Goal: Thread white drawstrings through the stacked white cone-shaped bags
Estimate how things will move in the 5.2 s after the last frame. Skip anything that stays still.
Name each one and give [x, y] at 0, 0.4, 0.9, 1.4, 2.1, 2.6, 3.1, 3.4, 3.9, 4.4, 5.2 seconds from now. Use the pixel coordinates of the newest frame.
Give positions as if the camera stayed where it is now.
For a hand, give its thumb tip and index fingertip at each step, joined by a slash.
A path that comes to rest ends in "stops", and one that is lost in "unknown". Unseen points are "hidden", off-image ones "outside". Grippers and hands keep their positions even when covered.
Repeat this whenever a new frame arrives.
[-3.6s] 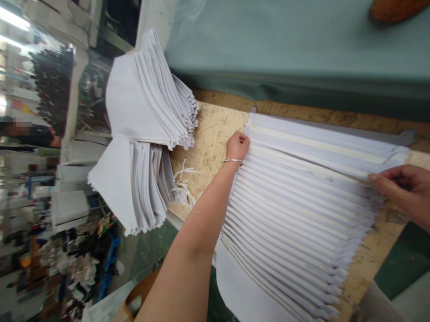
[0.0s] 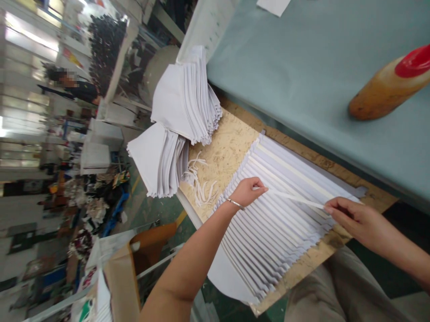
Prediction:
long white drawstring strip: [296, 198] [289, 187] [290, 178] [290, 177] [288, 172] [287, 173] hidden hidden hidden hidden hidden
left hand: [267, 190]/[263, 192] [254, 165]/[249, 169] [252, 152]/[251, 152] [253, 149]/[253, 150] [253, 149]/[251, 149] [253, 149]/[251, 148] [221, 162]/[221, 160] [214, 188]/[214, 187] [253, 194]/[257, 190] [313, 201]/[323, 194] [270, 190]/[273, 184]

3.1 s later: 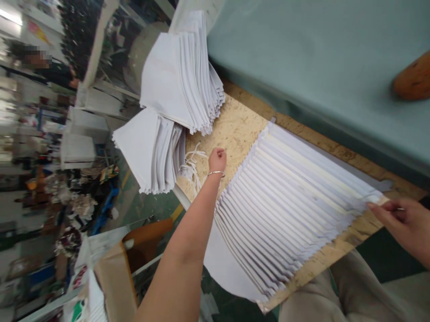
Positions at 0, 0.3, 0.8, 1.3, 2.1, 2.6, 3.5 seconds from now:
long white drawstring strip: hidden hidden hidden hidden hidden [219, 177] [305, 192]
left hand: [223, 153]/[223, 151] [214, 182]/[215, 181] [263, 188]/[267, 183] [331, 194]/[342, 186] [282, 183]/[285, 176] [219, 180]/[220, 181] [267, 181]/[269, 184]

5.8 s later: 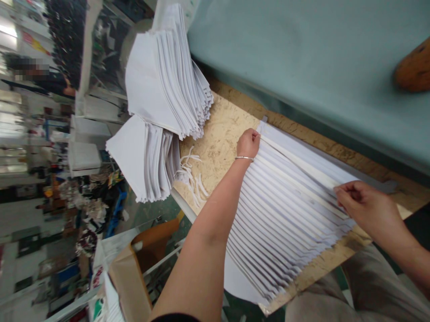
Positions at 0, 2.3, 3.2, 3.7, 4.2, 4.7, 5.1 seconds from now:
long white drawstring strip: hidden [235, 186] [309, 178] [302, 158] [301, 155] stops
left hand: [258, 136]/[258, 138] [236, 191]/[237, 192] [267, 159]/[265, 161] [264, 133]/[262, 135] [262, 132]/[261, 133] stops
right hand: [336, 191]/[339, 194] [304, 214]/[295, 199] [353, 201]/[350, 203] [338, 186]/[340, 191] [339, 184]/[342, 189] [343, 180]/[347, 188] [341, 179]/[348, 185]

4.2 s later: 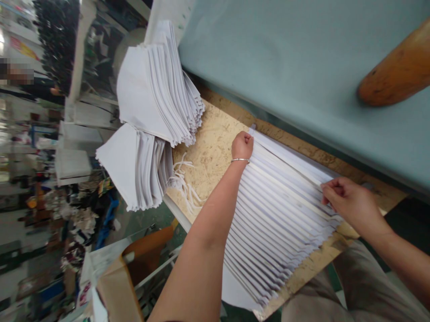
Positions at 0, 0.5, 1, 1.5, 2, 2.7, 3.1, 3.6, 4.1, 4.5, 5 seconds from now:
long white drawstring strip: hidden hidden hidden hidden [205, 200] [286, 201] [292, 180] [294, 159] [293, 154] stops
left hand: [251, 139]/[251, 140] [252, 139]/[250, 139] [252, 139]/[249, 137] [221, 169]/[222, 166] [204, 201]/[207, 201] [261, 201]/[266, 204] [258, 167]/[253, 171] [254, 138]/[253, 140] [253, 133]/[253, 136] [253, 133]/[254, 135] [254, 133]/[253, 131]

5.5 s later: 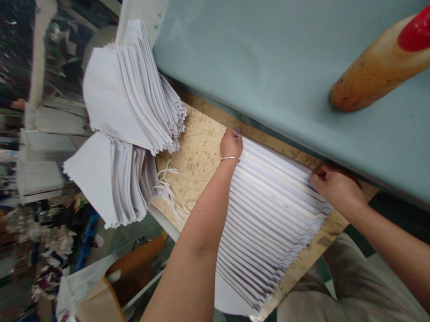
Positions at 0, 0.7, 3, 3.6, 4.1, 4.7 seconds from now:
long white drawstring strip: [277, 156] [285, 161] hidden hidden hidden hidden
short white drawstring strip: hidden hidden [183, 209] [193, 194] [289, 242] [319, 228]
left hand: [239, 138]/[238, 135] [233, 140]/[234, 136] [182, 213]/[184, 205] [200, 215]/[201, 215] [281, 250]/[283, 244] [315, 234]/[313, 233]
right hand: [312, 176]/[318, 181] [353, 221]/[356, 226] [289, 261]/[284, 246] [288, 236]/[285, 221] [295, 245]/[298, 254] [323, 234]/[329, 241]

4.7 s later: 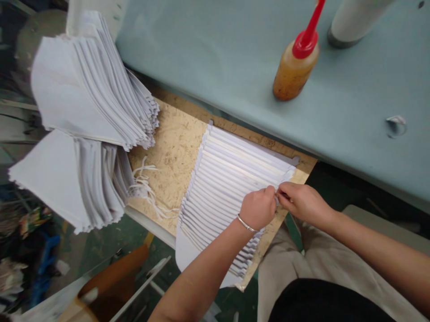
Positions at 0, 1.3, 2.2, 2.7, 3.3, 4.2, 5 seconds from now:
short white drawstring strip: [276, 193] [280, 185] [281, 176] [283, 158] [284, 160] [273, 178] [275, 186]
left hand: [273, 197]/[273, 198] [285, 181]/[280, 188] [274, 176]/[273, 181] [273, 157]/[272, 159] [274, 156]/[272, 156] [267, 174]/[272, 168] [274, 186]/[275, 185]
right hand: [278, 196]/[283, 201] [283, 183]/[285, 185] [288, 177]/[288, 182] [292, 164]/[294, 170] [294, 164]/[293, 164] [281, 182]/[281, 179] [277, 184]/[280, 191]

